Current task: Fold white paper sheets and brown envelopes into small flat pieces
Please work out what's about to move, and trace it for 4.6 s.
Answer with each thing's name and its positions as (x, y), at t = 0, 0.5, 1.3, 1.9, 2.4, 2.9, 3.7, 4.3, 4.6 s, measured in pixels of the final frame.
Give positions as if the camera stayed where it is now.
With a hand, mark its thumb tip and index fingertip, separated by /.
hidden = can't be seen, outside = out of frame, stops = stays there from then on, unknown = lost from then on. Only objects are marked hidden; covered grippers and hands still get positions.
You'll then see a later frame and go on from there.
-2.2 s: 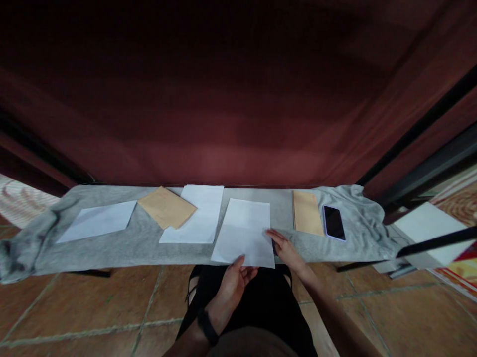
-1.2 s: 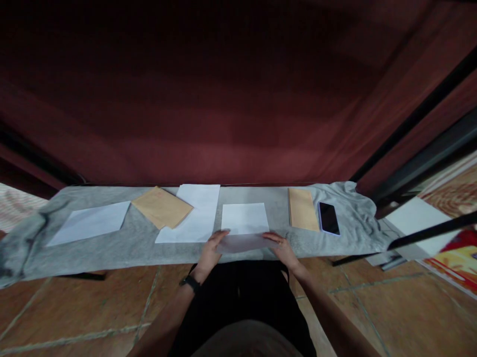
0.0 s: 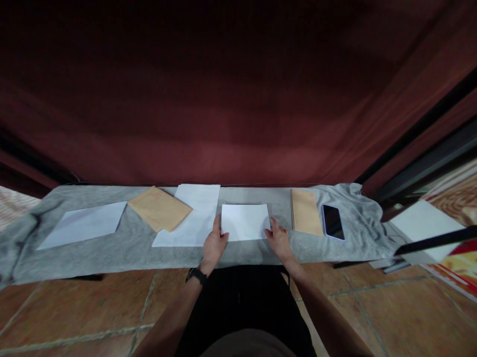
left hand: (226, 234)/(217, 218) (226, 234)/(222, 220) (225, 234)/(227, 224) (248, 234)/(247, 222) (245, 228)/(238, 216) (241, 222)/(233, 212) (243, 227)/(241, 215) (238, 241)/(236, 227) (232, 243)/(237, 232)
right hand: (268, 231)/(269, 219) (268, 231)/(267, 222) (250, 235)/(251, 222) (256, 235)/(257, 222) (259, 226)/(261, 215) (252, 221)/(253, 210) (251, 230)/(252, 219) (262, 233)/(264, 220) (259, 239)/(258, 227)

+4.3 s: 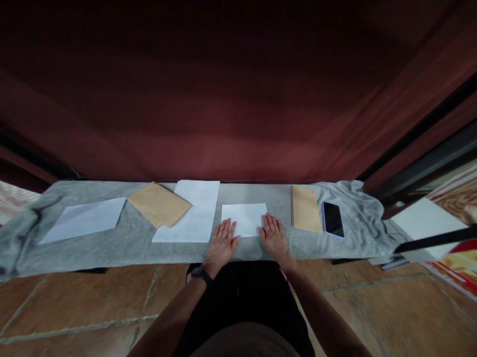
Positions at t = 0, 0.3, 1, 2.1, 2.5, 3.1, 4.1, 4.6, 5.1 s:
white paper sheet: (244, 219) (245, 219) (246, 220) (245, 218) (246, 219) (245, 218) (243, 221) (245, 220) (266, 203)
left hand: (237, 237)/(235, 223) (231, 240)/(236, 228) (245, 245)/(246, 232) (246, 225)/(244, 214) (246, 226)/(244, 213) (244, 225)/(241, 213) (249, 257)/(249, 237) (246, 249)/(246, 233) unknown
right hand: (261, 229)/(264, 217) (258, 236)/(257, 224) (247, 237)/(243, 228) (249, 220)/(248, 210) (250, 220)/(249, 209) (254, 224)/(255, 212) (266, 237)/(269, 226) (266, 230)/(265, 233) (271, 217)/(273, 218)

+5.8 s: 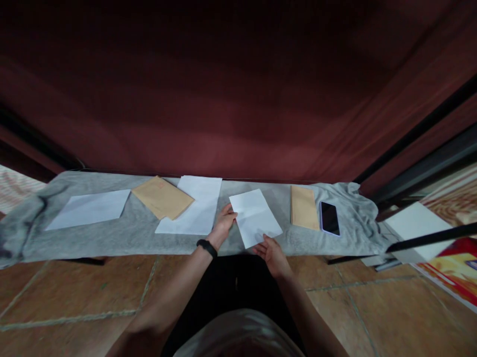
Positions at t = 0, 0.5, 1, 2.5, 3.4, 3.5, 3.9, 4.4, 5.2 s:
white paper sheet: (254, 217) (242, 217) (241, 216) (240, 220) (242, 219) (241, 218) (241, 218) (239, 219) (242, 214)
left hand: (240, 216)/(238, 206) (228, 221)/(232, 211) (225, 242)/(238, 228) (229, 246)/(237, 230) (242, 229)/(242, 217) (242, 237)/(243, 224) (241, 244)/(240, 228) (229, 227)/(226, 218) (223, 220)/(223, 208)
right hand: (262, 236)/(262, 238) (251, 234)/(252, 237) (247, 241)/(244, 244) (251, 232)/(246, 222) (254, 231)/(250, 220) (255, 230)/(252, 220) (246, 239)/(244, 227) (250, 240)/(250, 226) (257, 218)/(251, 217)

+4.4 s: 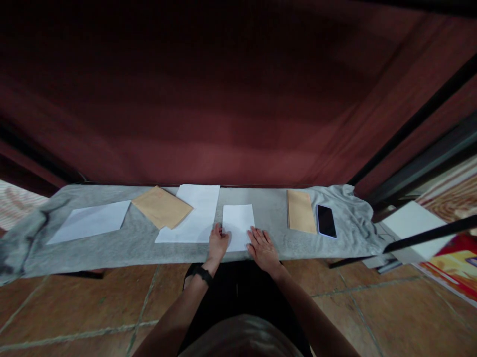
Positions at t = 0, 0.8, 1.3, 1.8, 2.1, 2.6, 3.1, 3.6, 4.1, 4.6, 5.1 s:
left hand: (228, 234)/(225, 225) (221, 228)/(221, 216) (232, 228)/(232, 229) unknown
right hand: (249, 247)/(248, 233) (253, 224)/(248, 224) (257, 213)/(259, 206) (244, 234)/(242, 223) (245, 235)/(241, 224) (246, 224)/(245, 213) (246, 224)/(247, 213) (247, 224)/(247, 213) (249, 223)/(251, 212) (247, 241)/(247, 228) (251, 241)/(250, 229)

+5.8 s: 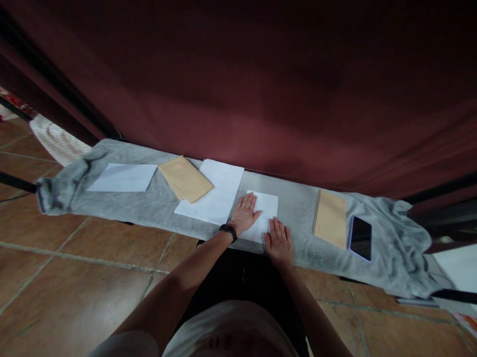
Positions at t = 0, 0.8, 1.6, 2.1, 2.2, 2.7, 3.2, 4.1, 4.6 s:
white paper sheet: (260, 216) (260, 216) (260, 216) (258, 220) (260, 219) (269, 202) (260, 220) stops
left hand: (260, 211)/(256, 197) (263, 241)/(268, 227) (260, 235)/(262, 219) (252, 208)/(249, 205) (253, 209)/(250, 208) (250, 203)/(255, 200) (256, 227)/(266, 221) (263, 228)/(269, 216) (261, 251)/(269, 233)
right hand: (266, 236)/(270, 221) (275, 227)/(276, 217) (276, 213)/(274, 213) (274, 213)/(273, 214) (273, 212)/(272, 214) (282, 208)/(282, 203) (275, 246)/(266, 231) stops

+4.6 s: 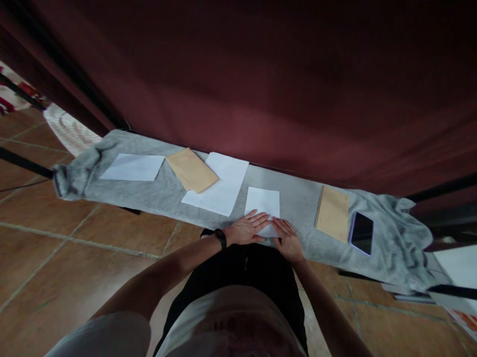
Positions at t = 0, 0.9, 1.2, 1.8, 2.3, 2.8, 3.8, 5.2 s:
left hand: (264, 241)/(272, 224) (259, 238)/(268, 230) (258, 237)/(266, 230) (255, 237)/(265, 228) (255, 235)/(264, 229) (262, 222)/(266, 211) (239, 224)/(255, 217) (242, 218)/(251, 217)
right hand: (275, 237)/(269, 222) (274, 222)/(267, 213) (255, 209)/(250, 201) (264, 217)/(260, 206) (272, 240)/(269, 225) (274, 238)/(268, 227) (280, 237)/(271, 224) (282, 229)/(272, 222)

